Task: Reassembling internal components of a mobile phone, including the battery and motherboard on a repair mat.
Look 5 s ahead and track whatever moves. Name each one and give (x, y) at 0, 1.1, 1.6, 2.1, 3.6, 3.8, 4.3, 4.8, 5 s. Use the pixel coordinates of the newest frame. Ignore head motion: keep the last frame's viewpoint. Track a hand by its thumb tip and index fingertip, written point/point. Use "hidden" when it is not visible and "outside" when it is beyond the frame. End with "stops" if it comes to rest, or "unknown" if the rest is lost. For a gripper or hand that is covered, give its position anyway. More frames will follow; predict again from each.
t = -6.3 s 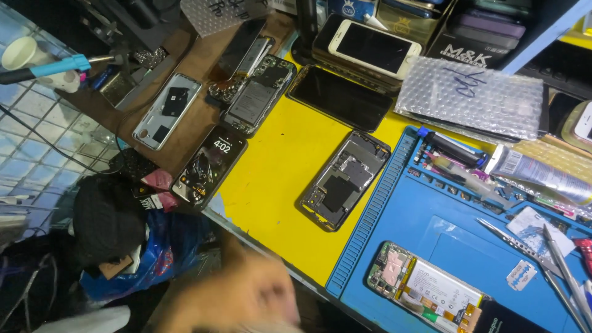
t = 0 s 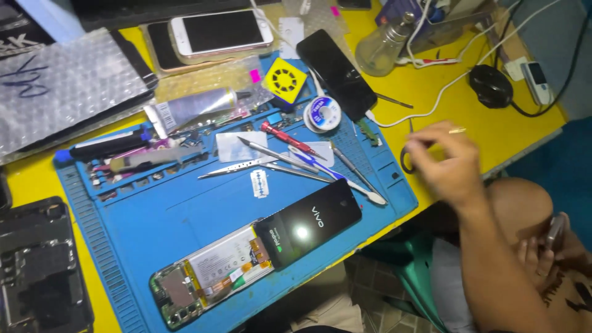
perforated metal tweezers: (248, 166) (248, 168) (236, 181) (233, 178) (227, 170) stops
right hand: (409, 142)/(409, 141) (306, 159)/(310, 152) (274, 123)/(279, 118) (252, 202)/(246, 193) (250, 190)/(231, 182) (242, 197)/(230, 190) (237, 190)/(223, 188) (223, 227)/(232, 214) (224, 234)/(233, 214)

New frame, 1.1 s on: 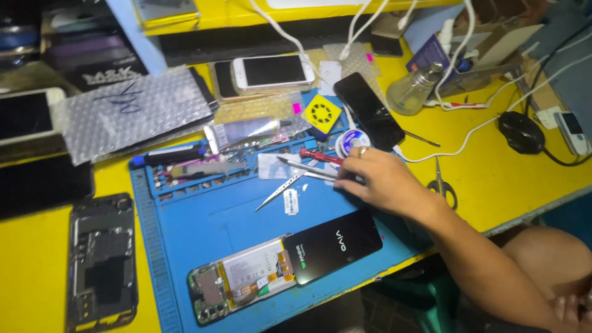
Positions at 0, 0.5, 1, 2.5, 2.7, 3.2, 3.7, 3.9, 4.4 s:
right hand: (339, 183)/(344, 177) (318, 148)/(322, 144) (289, 215)/(284, 207) (287, 204)/(272, 196) (280, 210)/(270, 203) (277, 202)/(266, 200) (264, 232)/(271, 222) (264, 238)/(273, 222) (280, 275)/(270, 262)

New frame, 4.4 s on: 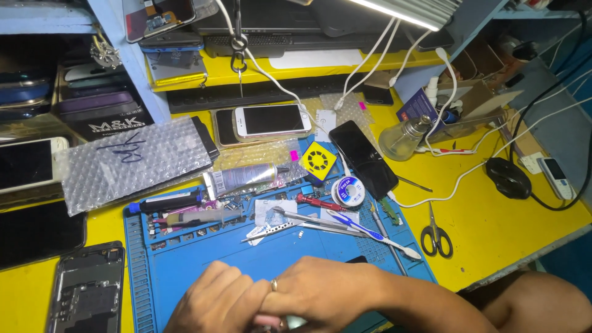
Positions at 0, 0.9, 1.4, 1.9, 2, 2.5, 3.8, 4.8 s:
left hand: (278, 322)/(259, 297) (185, 295)/(206, 289) (161, 270)/(193, 270) (172, 260)/(203, 266) (162, 281)/(195, 279) (149, 271)/(186, 246) (162, 237)/(166, 247) (256, 286)/(254, 275)
right hand: (275, 332)/(265, 316) (328, 218)/(308, 232) (315, 217)/(298, 232) (311, 219)/(295, 238) (310, 220)/(294, 238) (309, 218)/(294, 235) (331, 225)/(315, 227) (284, 285)/(274, 286)

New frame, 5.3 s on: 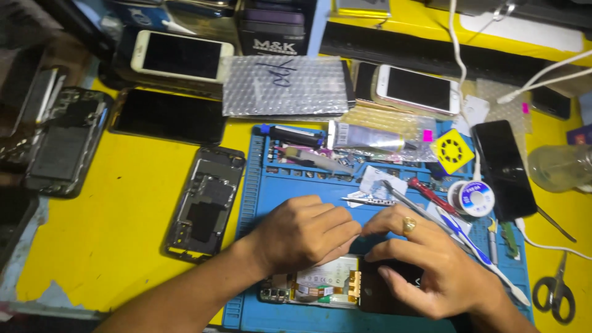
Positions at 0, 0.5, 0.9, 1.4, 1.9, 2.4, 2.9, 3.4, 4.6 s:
bubble wrap pouch with handwriting: (285, 85) (285, 85) (285, 85) (304, 50) (306, 79) (294, 99) stops
left hand: (358, 228)/(339, 238) (345, 217)/(336, 230) (305, 140)/(308, 140) (265, 59)/(275, 50) (297, 113)/(298, 78) (300, 160)/(303, 160) (301, 159)/(302, 159) (293, 153)/(292, 157) (285, 151)/(285, 151)
right hand: (381, 269)/(370, 263) (372, 264)/(362, 257) (385, 239)/(379, 234) (394, 223)/(392, 215) (395, 217)/(391, 207) (444, 177)/(440, 174) (426, 193)/(424, 187) (405, 231)/(395, 219) (405, 226)/(400, 214)

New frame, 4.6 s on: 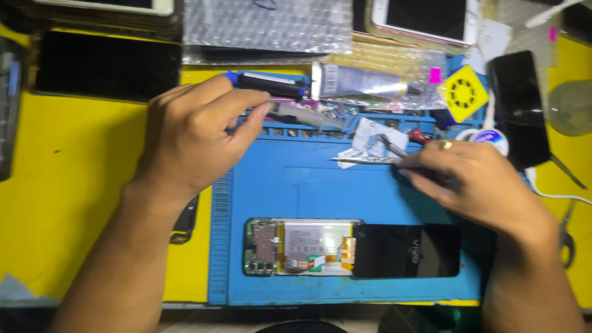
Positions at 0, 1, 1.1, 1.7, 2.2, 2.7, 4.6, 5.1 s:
left hand: (266, 100)/(265, 101) (255, 116)/(259, 113) (258, 114)/(258, 115) (257, 116)/(259, 120) (246, 108)/(245, 106) (246, 108)/(244, 105) (190, 63)/(191, 68) (280, 128)/(283, 132)
right hand: (409, 182)/(403, 168) (415, 162)/(415, 151) (418, 156)/(419, 148) (444, 132)/(445, 128) (441, 135)/(441, 126) (440, 138)/(441, 126) unknown

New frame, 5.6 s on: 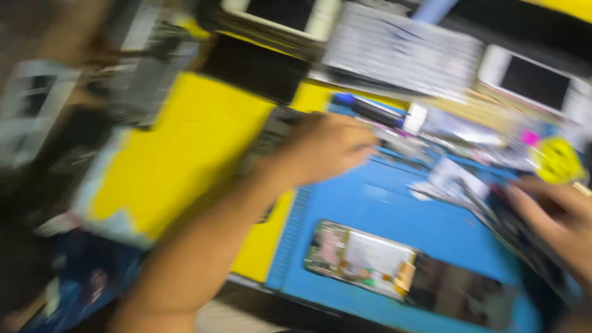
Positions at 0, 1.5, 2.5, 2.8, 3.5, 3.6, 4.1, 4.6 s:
left hand: (371, 149)/(372, 148) (364, 145)/(365, 140) (383, 272)/(406, 216) (378, 294)/(427, 243) (365, 289)/(428, 243) (366, 288)/(427, 243) (369, 302)/(425, 240) (417, 257)/(437, 231)
right hand: (516, 193)/(514, 188) outside (470, 328)/(506, 298) (471, 324)/(506, 288) (483, 331)/(521, 297) (489, 331)/(524, 302) outside/(546, 314) outside/(545, 318)

